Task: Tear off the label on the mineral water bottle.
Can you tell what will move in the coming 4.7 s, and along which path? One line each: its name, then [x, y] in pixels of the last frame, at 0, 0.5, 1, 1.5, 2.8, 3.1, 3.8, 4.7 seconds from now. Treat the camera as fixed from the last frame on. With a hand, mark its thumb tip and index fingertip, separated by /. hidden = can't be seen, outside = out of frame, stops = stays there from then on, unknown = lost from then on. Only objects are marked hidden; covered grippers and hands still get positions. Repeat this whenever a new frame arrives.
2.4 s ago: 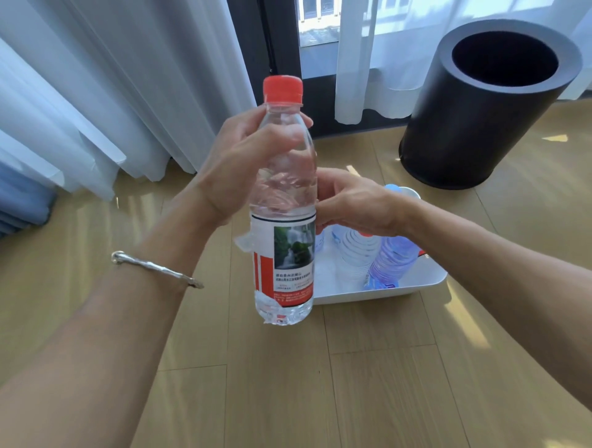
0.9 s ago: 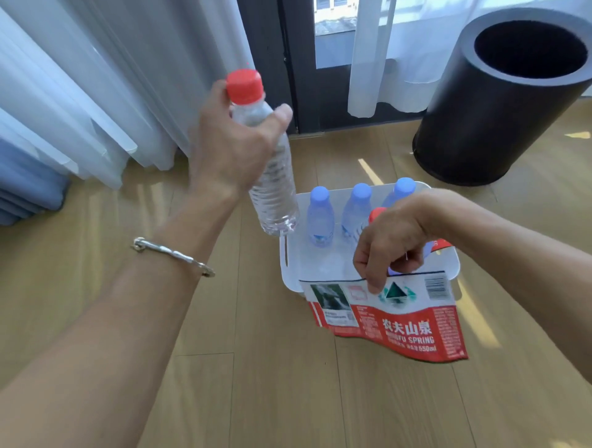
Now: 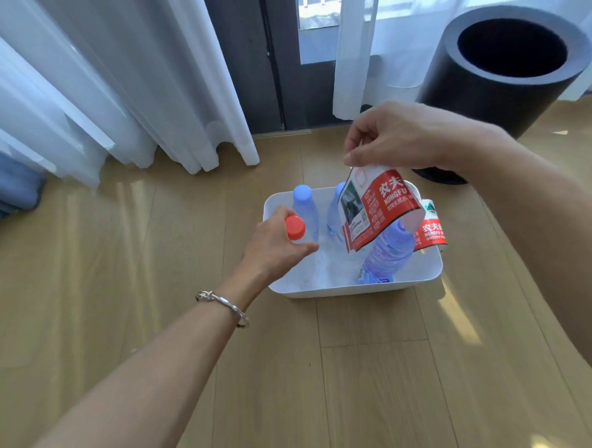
red and white bottle label: [377, 205] [321, 188] [291, 176] [283, 160] [262, 223] [254, 192] [253, 203] [268, 242]
left hand: [320, 241]/[299, 222] [295, 150]/[289, 121] [301, 140]/[291, 125] [279, 154]/[283, 119] [255, 236]/[256, 203] [247, 197]/[234, 166] [242, 217]/[245, 183] [267, 237]/[274, 200]
right hand: [344, 157]/[347, 160] [315, 125]/[311, 132] [298, 118]/[293, 123] [303, 116]/[302, 128] [312, 172]/[305, 177] [307, 171]/[303, 178] [315, 172]/[308, 179] [293, 199]/[288, 194]

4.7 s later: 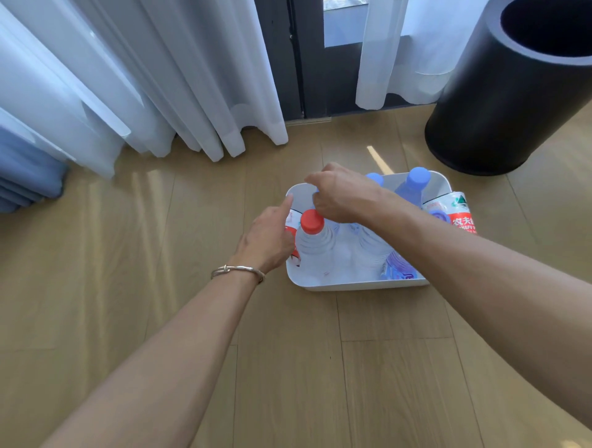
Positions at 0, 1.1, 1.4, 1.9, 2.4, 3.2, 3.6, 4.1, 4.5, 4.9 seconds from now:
tapered water bottle with blue cap: hidden [372, 102] [326, 86] [340, 116] [309, 107] [312, 115] [305, 118] [296, 121] [296, 124] [264, 127]
clear and blue bottle label: hidden [342, 159] [326, 143] [332, 158] [321, 160] [331, 166] [328, 164] [323, 166] [327, 158] [301, 157]
left hand: [290, 229]/[297, 191] [378, 156]/[353, 127] [309, 83]/[325, 104] [306, 111]/[349, 124] [314, 103]/[300, 120] [325, 122]/[298, 126] [319, 119]/[294, 130] [308, 126]/[285, 132] [293, 123]/[279, 127] [256, 129]/[262, 132]
right hand: [319, 190]/[312, 186] [412, 10]/[388, 37] [337, 98]/[318, 114] [355, 87]/[308, 115] [314, 128]/[307, 130] [336, 129]/[320, 130] [334, 132]/[328, 133] [326, 139]/[328, 147] [342, 136]/[345, 150] [290, 165]/[283, 154]

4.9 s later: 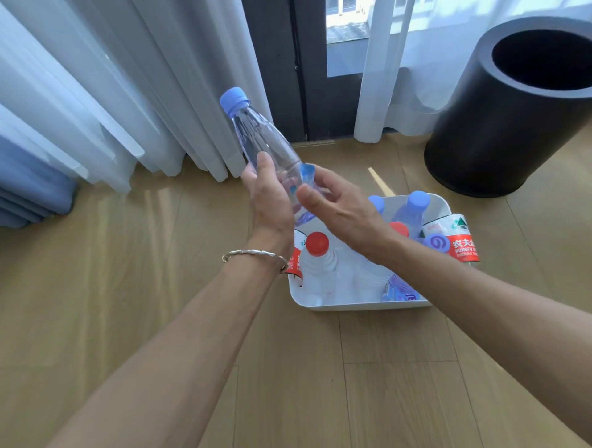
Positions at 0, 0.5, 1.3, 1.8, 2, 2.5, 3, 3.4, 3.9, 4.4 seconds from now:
tapered water bottle with blue cap: [269, 154] [276, 150] [273, 160] [283, 168] [284, 176] [283, 166] [288, 163] [274, 176] [307, 207] [307, 227]
clear and blue bottle label: [303, 181] [316, 172] [314, 174] [329, 167] [324, 170] [330, 157] [360, 152] [360, 167] [352, 173] [335, 187]
left hand: [262, 155]/[267, 157] [302, 144]/[278, 156] [302, 145]/[285, 158] [288, 148]/[297, 160] [302, 138]/[298, 159] [296, 145]/[290, 151] [300, 152]/[291, 141] [297, 175]/[274, 159] [319, 211]/[310, 202] [324, 223]/[318, 215]
right hand: [293, 189]/[287, 178] [322, 171]/[314, 156] [323, 166]/[309, 160] [345, 149]/[335, 166] [336, 149]/[329, 171] [348, 133]/[337, 150] [393, 134]/[379, 138] [377, 139]/[366, 157] [357, 150]/[352, 176] [331, 170]/[338, 193]

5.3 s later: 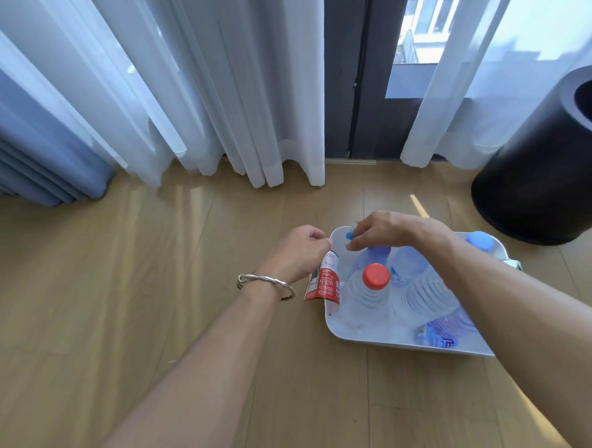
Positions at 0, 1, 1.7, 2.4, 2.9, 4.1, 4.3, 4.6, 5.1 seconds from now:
tapered water bottle with blue cap: [407, 264] [458, 173] [385, 173] [378, 183] [353, 176] [348, 184] [347, 181] [354, 178] [355, 175]
clear and blue bottle label: hidden hidden [406, 214] [394, 223] [384, 212] [370, 214] [374, 213] [384, 208] [387, 208]
left hand: [329, 238]/[326, 234] [488, 141]/[451, 145] [437, 143]/[387, 152] [413, 164]/[368, 156] [387, 155]/[349, 163] [366, 159]/[351, 164] [368, 156]/[350, 162] [377, 155]/[348, 155] [379, 155]/[354, 152]
right hand: [346, 244]/[351, 242] [521, 92]/[502, 80] [425, 194]/[408, 181] [405, 204]/[382, 199] [400, 194]/[396, 176] [437, 174]/[430, 181] [378, 212]/[370, 202] [383, 210]/[380, 182] [396, 204]/[378, 186]

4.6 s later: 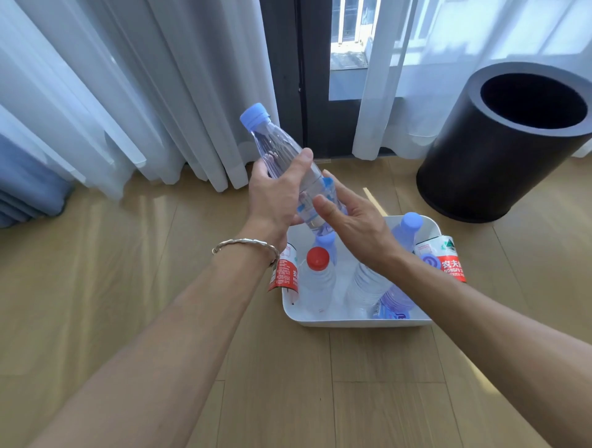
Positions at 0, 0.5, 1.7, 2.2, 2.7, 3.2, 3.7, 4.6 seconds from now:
tapered water bottle with blue cap: [291, 171] [292, 169] [298, 179] [289, 197] [303, 180] [288, 181] [273, 195] [310, 168]
clear and blue bottle label: [318, 196] [321, 196] [340, 169] [320, 184] [354, 174] [349, 182] [339, 205] [355, 210]
left hand: [304, 148]/[285, 151] [306, 148]/[289, 148] [288, 156]/[291, 158] [297, 158]/[283, 166] [308, 149]/[292, 148] [299, 154]/[279, 145] [284, 172]/[266, 159] [329, 156]/[302, 125]
right hand: [314, 196]/[315, 173] [326, 190]/[313, 177] [352, 149]/[339, 174] [327, 169]/[321, 190] [370, 149]/[358, 161] [355, 169]/[357, 187] [340, 198]/[344, 210] [334, 177]/[335, 170]

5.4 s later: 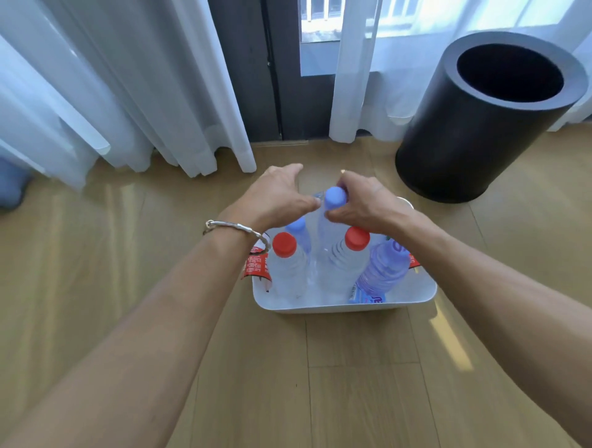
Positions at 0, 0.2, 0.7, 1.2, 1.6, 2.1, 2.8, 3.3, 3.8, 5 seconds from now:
tapered water bottle with blue cap: [331, 224] [327, 239] stops
tapered water bottle with blue cap: [374, 225] [374, 225] [374, 225] [374, 146] [342, 190] [264, 147] [260, 141] [266, 142] [248, 138] [249, 149]
clear and blue bottle label: hidden hidden hidden [362, 171] [336, 231] [283, 180] [287, 180] [288, 180] [280, 174] [287, 150]
left hand: [320, 197]/[302, 158] [314, 211]/[304, 184] [314, 207]/[305, 186] [355, 154]/[332, 138] [363, 164]/[359, 165] [265, 109]/[260, 129] [276, 108]/[254, 128] [276, 115]/[259, 125] [231, 105]/[241, 109] [272, 118]/[239, 125]
right hand: [330, 212]/[339, 197] [331, 232]/[339, 217] [360, 200]/[369, 187] [392, 68]/[378, 70] [351, 62]/[349, 80] [273, 160]/[271, 158] [296, 151]/[301, 159] [300, 156]/[303, 169] [290, 153]/[267, 170] [291, 132]/[270, 144]

